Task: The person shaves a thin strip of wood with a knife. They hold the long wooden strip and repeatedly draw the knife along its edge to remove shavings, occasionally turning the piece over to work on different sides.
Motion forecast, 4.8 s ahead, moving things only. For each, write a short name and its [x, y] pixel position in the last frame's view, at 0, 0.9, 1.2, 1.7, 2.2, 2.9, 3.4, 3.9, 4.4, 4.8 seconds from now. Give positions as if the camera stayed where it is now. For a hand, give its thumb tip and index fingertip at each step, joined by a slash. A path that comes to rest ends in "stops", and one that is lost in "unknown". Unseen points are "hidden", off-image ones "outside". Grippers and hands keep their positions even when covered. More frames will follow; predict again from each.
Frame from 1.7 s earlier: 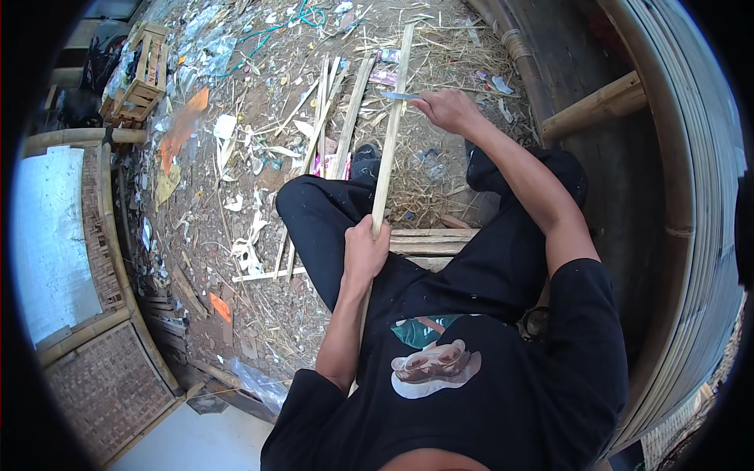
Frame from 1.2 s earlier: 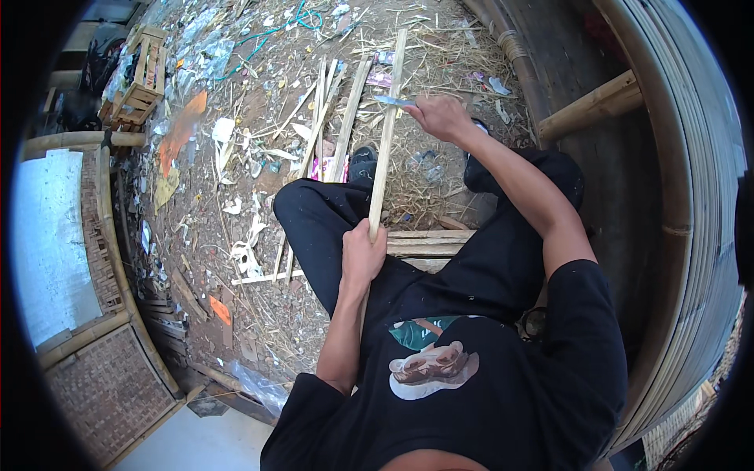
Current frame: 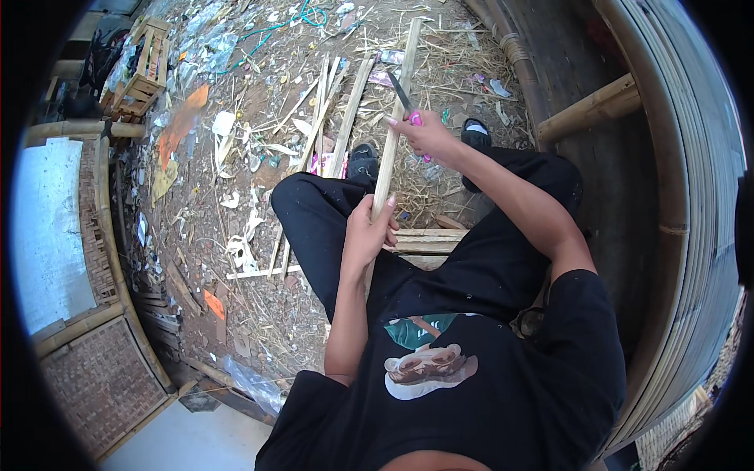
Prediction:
knife with pink handle: [406, 104] [405, 162] [406, 152] [401, 150] [398, 147] [395, 153] [400, 146] [402, 140] [406, 111] [422, 102]
left hand: [393, 195]/[392, 205] [413, 194]/[402, 198] [414, 193]/[404, 198] [409, 191]/[399, 199] [399, 191]/[390, 197] [400, 184]/[393, 192] [395, 187]/[389, 196] stops
right hand: [390, 118]/[398, 130] [408, 165]/[425, 164] [411, 155]/[425, 155] [403, 152]/[420, 155] [399, 148]/[418, 150] [401, 154]/[418, 155] [402, 147]/[423, 152] [405, 142]/[422, 142] [413, 115]/[427, 117] [422, 103]/[439, 104]

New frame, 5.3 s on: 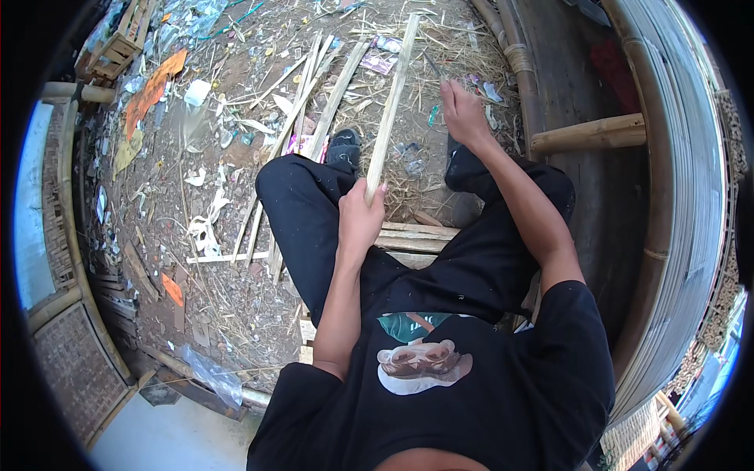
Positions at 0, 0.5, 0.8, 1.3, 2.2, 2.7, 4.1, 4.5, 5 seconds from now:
long pale wooden strip: [375, 173] [380, 186] [367, 192] [368, 182] [403, 181] [397, 183] [404, 184] [405, 184] [398, 187]
knife with pink handle: [439, 73] [434, 72] [396, 130] [437, 109] [405, 174] [394, 200] [418, 190] [413, 193] [447, 137]
left hand: [382, 182]/[373, 192] [386, 199]/[374, 208] [373, 206]/[362, 216] [379, 192]/[377, 206] [413, 208]/[402, 221] [401, 224]/[393, 219] [412, 216]/[401, 213] [411, 219]/[401, 213] [404, 216]/[396, 212]
right hand: [441, 81]/[447, 94] [439, 76]/[446, 88] [403, 133]/[411, 141] [427, 106]/[428, 128] [415, 175]/[427, 178] [396, 203]/[414, 202] [425, 199]/[432, 197] [425, 202]/[430, 201] [449, 154]/[456, 154]

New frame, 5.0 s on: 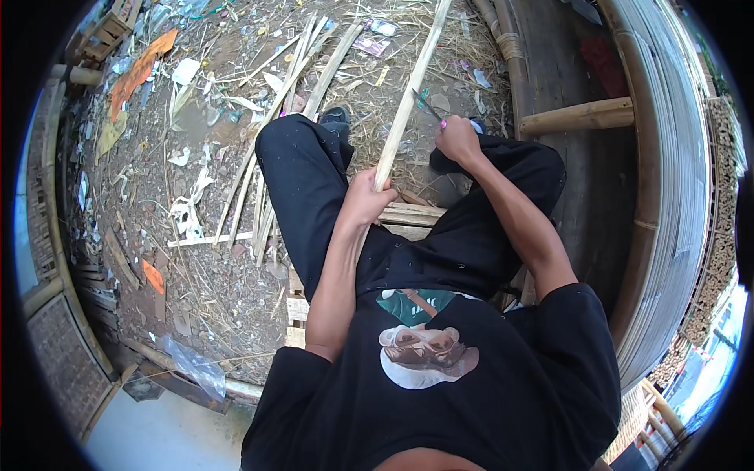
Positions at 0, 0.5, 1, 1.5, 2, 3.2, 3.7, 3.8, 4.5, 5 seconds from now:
long pale wooden strip: [388, 159] [383, 152] [389, 153] [389, 145] [399, 150] [376, 141] [380, 141] [381, 141] [385, 139] [379, 146]
knife with pink handle: [435, 114] [388, 164] [406, 124] [441, 68] [449, 70] [387, 121] [400, 106] [389, 121] [423, 78] [394, 115]
left hand: [393, 189]/[386, 184] [391, 190]/[382, 182] [394, 195]/[386, 187] [391, 197]/[385, 188] [403, 188]/[386, 192] [381, 153]/[372, 156] [384, 152]/[374, 157] [384, 153]/[374, 158] [385, 151]/[376, 159] [382, 157]/[374, 162]
right hand: [437, 131]/[443, 132] [406, 170]/[409, 167] [421, 139]/[425, 135] [444, 93]/[447, 90] [423, 76]/[435, 93] [405, 131]/[407, 129] [408, 116]/[412, 116] [403, 134]/[407, 133] [426, 89]/[429, 90] [416, 129]/[419, 126]

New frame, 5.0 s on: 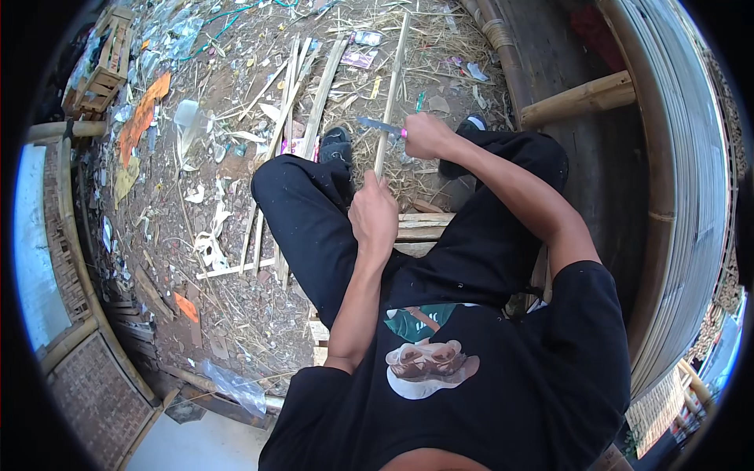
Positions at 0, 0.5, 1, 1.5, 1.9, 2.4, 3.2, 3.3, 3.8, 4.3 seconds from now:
long pale wooden strip: [378, 166] [371, 162] [374, 174] [379, 175] [374, 176] [380, 178] [374, 181] [371, 182] [365, 173] [387, 175]
knife with pink handle: [392, 130] [411, 87] [399, 95] [382, 154] [396, 114] [390, 151] [402, 83] [384, 127] [411, 112] [393, 145]
left hand: [382, 177]/[376, 183] [376, 173]/[370, 183] [377, 165]/[384, 154] [386, 174]/[384, 158] [381, 181]/[380, 160] [385, 182]/[383, 162] [385, 188]/[387, 167] [383, 192]/[387, 171] [379, 175]/[381, 185] [403, 176]/[397, 186]
right hand: [415, 141]/[419, 137] [413, 101]/[425, 102] [405, 108]/[407, 120] [390, 159]/[401, 159] [400, 121]/[412, 129] [390, 147]/[404, 154] [408, 89]/[415, 105] [388, 130]/[399, 139] [409, 132]/[426, 132] [412, 153]/[414, 150]

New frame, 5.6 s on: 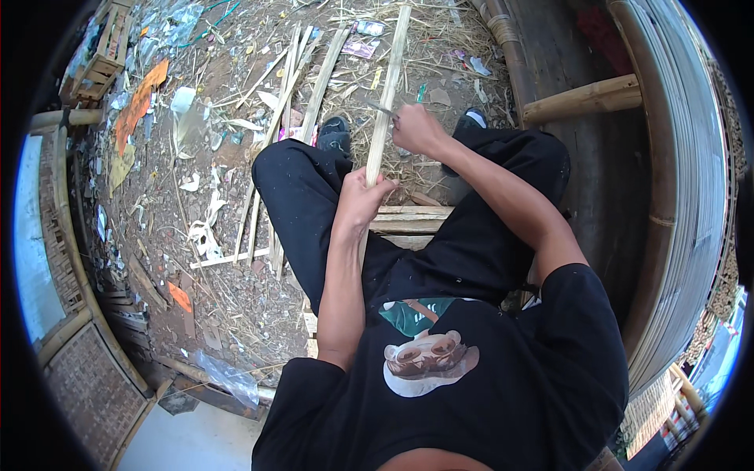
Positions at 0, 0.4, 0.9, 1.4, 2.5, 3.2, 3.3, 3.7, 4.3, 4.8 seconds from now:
long pale wooden strip: [373, 165] [376, 166] [374, 166] [371, 165] [374, 156] [396, 152] [391, 153] [379, 158] [376, 160] [373, 165]
knife with pink handle: [390, 114] [404, 89] [386, 123] [419, 75] [410, 61] [438, 64] [452, 52] [392, 131] [392, 125] [384, 155]
left hand: [398, 179]/[382, 180] [399, 188]/[384, 182] [397, 188]/[381, 181] [393, 185]/[380, 178] [392, 186]/[381, 179] [407, 204]/[394, 192] [404, 194]/[390, 185] [397, 187]/[385, 182] stops
right hand: [401, 128]/[404, 125] [409, 109]/[413, 107] [404, 131]/[407, 127] [423, 78]/[426, 78] [419, 77]/[423, 76] [438, 63]/[441, 65] [451, 53]/[454, 58] [404, 140]/[410, 139] [397, 143]/[406, 142] [394, 162]/[401, 157]

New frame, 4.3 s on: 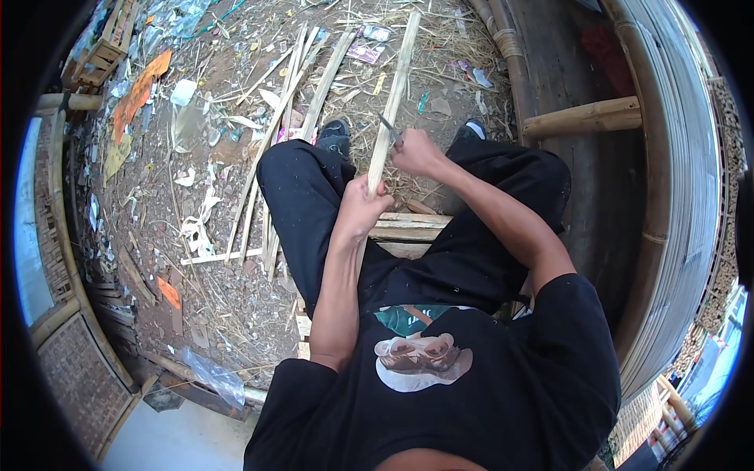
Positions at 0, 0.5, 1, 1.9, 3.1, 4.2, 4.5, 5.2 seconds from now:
knife with pink handle: [394, 133] [385, 162] [387, 143] [397, 148] [402, 115] [411, 114] [415, 102] [414, 97]
left hand: [392, 194]/[382, 189] [392, 193]/[380, 187] [390, 186]/[384, 190] [388, 178]/[379, 185] [385, 178]/[376, 188] [395, 175]/[385, 188] [393, 179]/[382, 187] [390, 185]/[376, 194]
right hand: [398, 151]/[407, 151] [394, 170]/[401, 165] [397, 155]/[406, 152] [415, 156]/[420, 152] [410, 132]/[416, 131] [412, 128]/[419, 131] [415, 122]/[423, 124] [422, 110]/[430, 112]

